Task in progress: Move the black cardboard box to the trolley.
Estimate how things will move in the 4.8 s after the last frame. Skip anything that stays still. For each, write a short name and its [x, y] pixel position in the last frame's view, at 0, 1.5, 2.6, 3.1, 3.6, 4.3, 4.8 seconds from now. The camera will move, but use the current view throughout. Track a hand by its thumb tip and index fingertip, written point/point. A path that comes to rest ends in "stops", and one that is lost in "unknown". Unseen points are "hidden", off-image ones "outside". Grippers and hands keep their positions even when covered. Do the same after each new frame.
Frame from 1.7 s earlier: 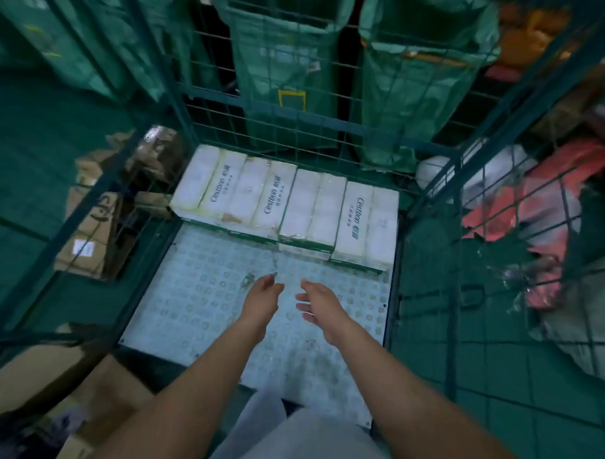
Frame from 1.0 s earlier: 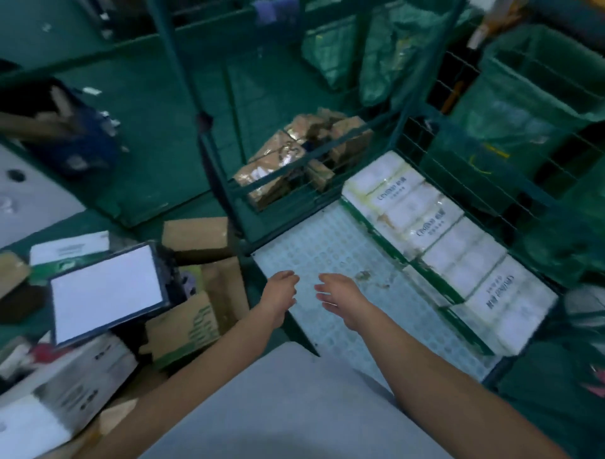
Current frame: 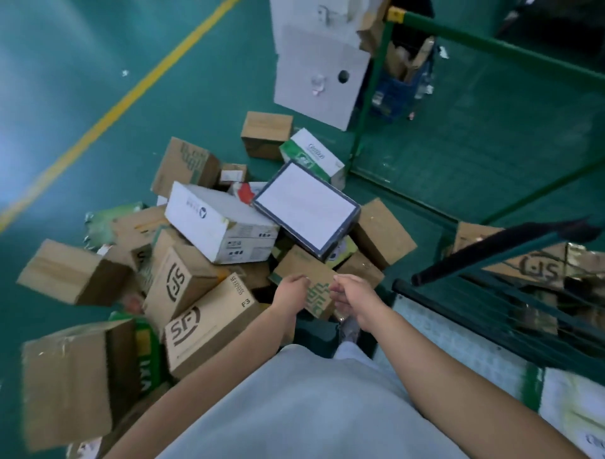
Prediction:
black paper box with white panel: [306, 209] [306, 209] [298, 212] [298, 210] [318, 196] [334, 222] [357, 270]
left hand: [306, 283]/[308, 279] [316, 234]/[315, 238] [317, 232]/[309, 243] [311, 230]/[309, 240] [290, 193]/[293, 204] [302, 152]/[282, 171] [362, 191]/[330, 196]
right hand: [337, 278]/[330, 281] [346, 212]/[346, 212] [347, 211]/[353, 205] [342, 201]/[350, 200] [329, 142]/[336, 142] [388, 168]/[410, 177] [419, 248]/[445, 271]

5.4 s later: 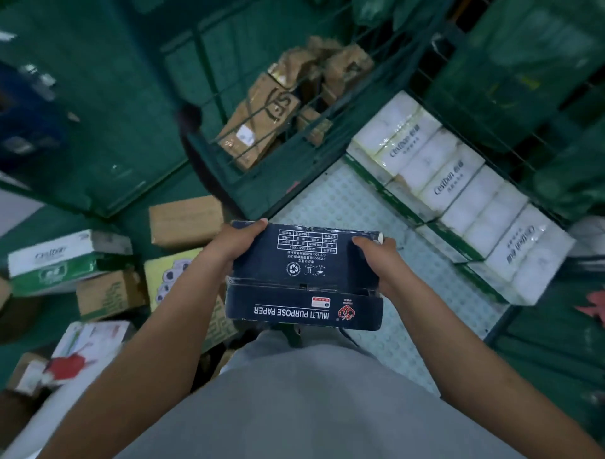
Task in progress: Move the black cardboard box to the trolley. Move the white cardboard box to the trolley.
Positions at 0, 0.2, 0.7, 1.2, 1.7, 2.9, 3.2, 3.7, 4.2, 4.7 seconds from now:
black paper box with white panel: [304, 276] [339, 261] [374, 224] [371, 190] [354, 200] [343, 190] [337, 189] stops
left hand: [267, 214]/[245, 230] [323, 192]/[288, 206] [383, 161]/[345, 164] [339, 174]/[326, 168] [304, 208]/[295, 202] [322, 218]/[320, 224] [336, 216]/[335, 219] [311, 227]/[313, 231] [212, 310]/[223, 308] [117, 419]/[128, 405]
right hand: [353, 236]/[375, 240] [400, 234]/[401, 244] [432, 225]/[444, 242] [383, 227]/[387, 238] [346, 242]/[355, 249] [351, 215]/[366, 220] [349, 223]/[353, 227] [331, 221]/[328, 224] [226, 274]/[227, 280] [128, 368]/[138, 370]

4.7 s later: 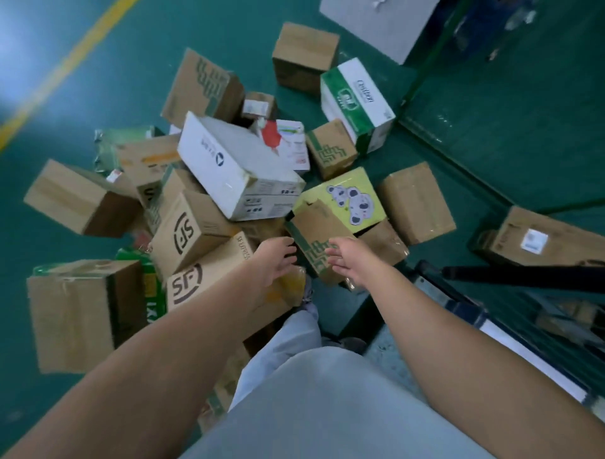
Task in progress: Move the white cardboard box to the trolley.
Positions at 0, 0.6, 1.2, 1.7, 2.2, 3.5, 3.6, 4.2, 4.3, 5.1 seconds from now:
white cardboard box: [241, 168] [241, 168] [234, 158] [238, 164] [248, 167] outside outside outside outside outside
left hand: [287, 243]/[292, 242] [253, 172]/[230, 174] [245, 170]/[238, 157] [236, 172]/[218, 166] [212, 153]/[215, 157] [491, 451]/[472, 454] outside outside outside outside
right hand: [331, 241]/[326, 246] [292, 202]/[291, 207] [292, 178]/[296, 182] [292, 180]/[296, 182] [291, 154]/[300, 164] outside outside outside outside outside

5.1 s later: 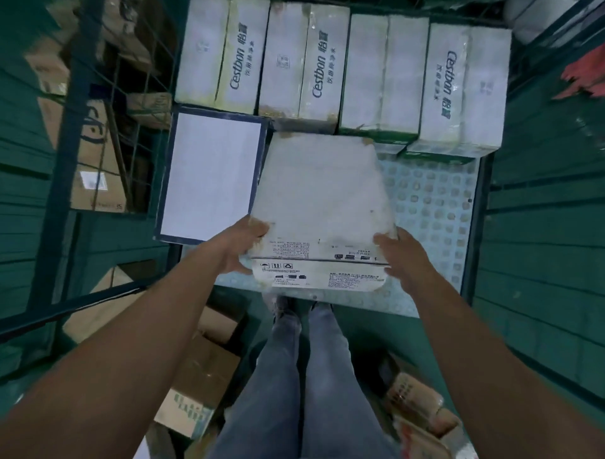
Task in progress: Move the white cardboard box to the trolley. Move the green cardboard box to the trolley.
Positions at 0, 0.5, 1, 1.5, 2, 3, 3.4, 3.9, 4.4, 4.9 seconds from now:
white cardboard box: [320, 208] [308, 197] [307, 191] [304, 194] [300, 198] stops
left hand: [271, 226]/[269, 228] [264, 251]/[262, 239] [262, 241]/[266, 243] [259, 247]/[263, 251] [181, 273]/[188, 273] outside outside outside outside [44, 449]/[55, 441]
right hand: [378, 236]/[381, 233] [332, 254]/[342, 248] [327, 243]/[346, 239] [321, 249]/[345, 244] [242, 269]/[260, 252] outside outside outside outside [29, 417]/[34, 411]

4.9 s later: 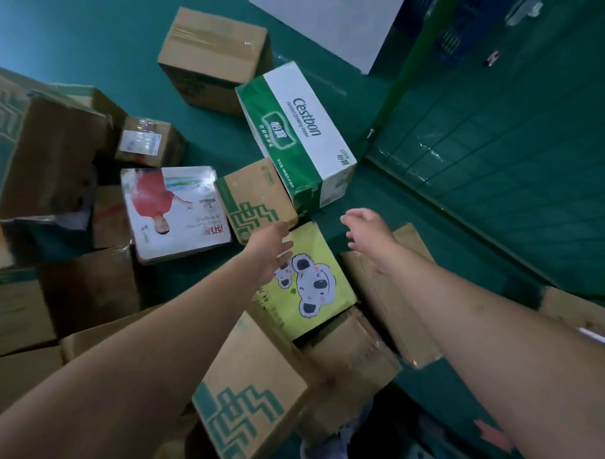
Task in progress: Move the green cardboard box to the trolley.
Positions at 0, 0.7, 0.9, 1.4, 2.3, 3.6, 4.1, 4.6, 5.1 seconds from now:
green and white Cestbon box: [297, 135] [300, 141] [315, 165] [303, 232] outside hidden outside outside outside
left hand: [288, 225]/[287, 227] [299, 192]/[294, 195] [290, 172]/[290, 181] [131, 157]/[134, 149] unknown
right hand: [343, 217]/[343, 215] [336, 171]/[348, 159] [336, 147]/[350, 135] [392, 197]/[462, 83] unknown

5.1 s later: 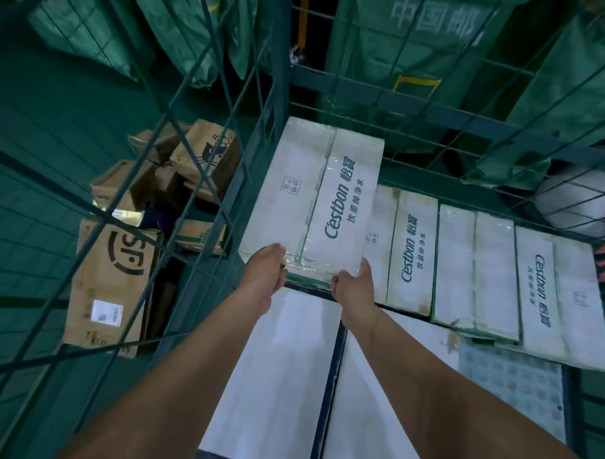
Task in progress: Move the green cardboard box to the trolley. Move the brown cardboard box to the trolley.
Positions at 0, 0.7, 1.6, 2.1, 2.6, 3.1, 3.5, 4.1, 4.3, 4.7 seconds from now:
left hand: [282, 252]/[284, 249] [280, 306]/[277, 291] unknown
right hand: [341, 275]/[355, 257] [326, 295]/[354, 283] unknown

